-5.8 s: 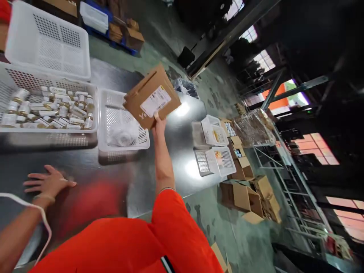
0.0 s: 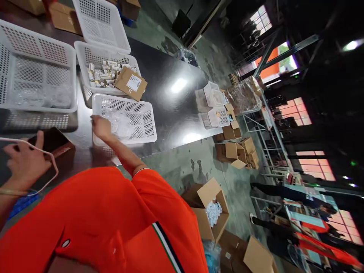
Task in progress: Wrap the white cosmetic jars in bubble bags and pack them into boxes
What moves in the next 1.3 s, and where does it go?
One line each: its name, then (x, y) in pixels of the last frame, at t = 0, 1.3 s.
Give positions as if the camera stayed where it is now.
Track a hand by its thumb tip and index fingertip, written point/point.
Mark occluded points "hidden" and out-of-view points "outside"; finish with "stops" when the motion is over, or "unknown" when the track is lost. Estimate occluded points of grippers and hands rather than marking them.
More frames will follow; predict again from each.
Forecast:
small brown cardboard box: (56, 146) (73, 145)
left hand: (53, 154)/(38, 132) (74, 148)/(71, 139)
right hand: (91, 125)/(90, 124) (73, 147)/(73, 142)

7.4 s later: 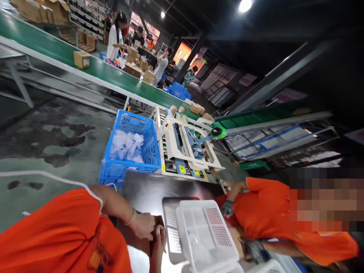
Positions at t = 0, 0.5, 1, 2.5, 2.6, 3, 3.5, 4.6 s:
small brown cardboard box: (156, 231) (148, 230) (152, 212) (145, 227) (145, 227) (144, 228) (145, 229) (149, 211)
bubble-wrapped cosmetic jar: hidden hidden hidden (145, 223) (145, 225) (143, 231) (146, 229) hidden
left hand: (152, 239)/(151, 233) (150, 230)/(154, 218) (154, 217)/(149, 204) (143, 231)/(151, 219) (142, 229)/(148, 223) (141, 234)/(147, 226) (149, 219)/(151, 210) (151, 198)/(152, 193)

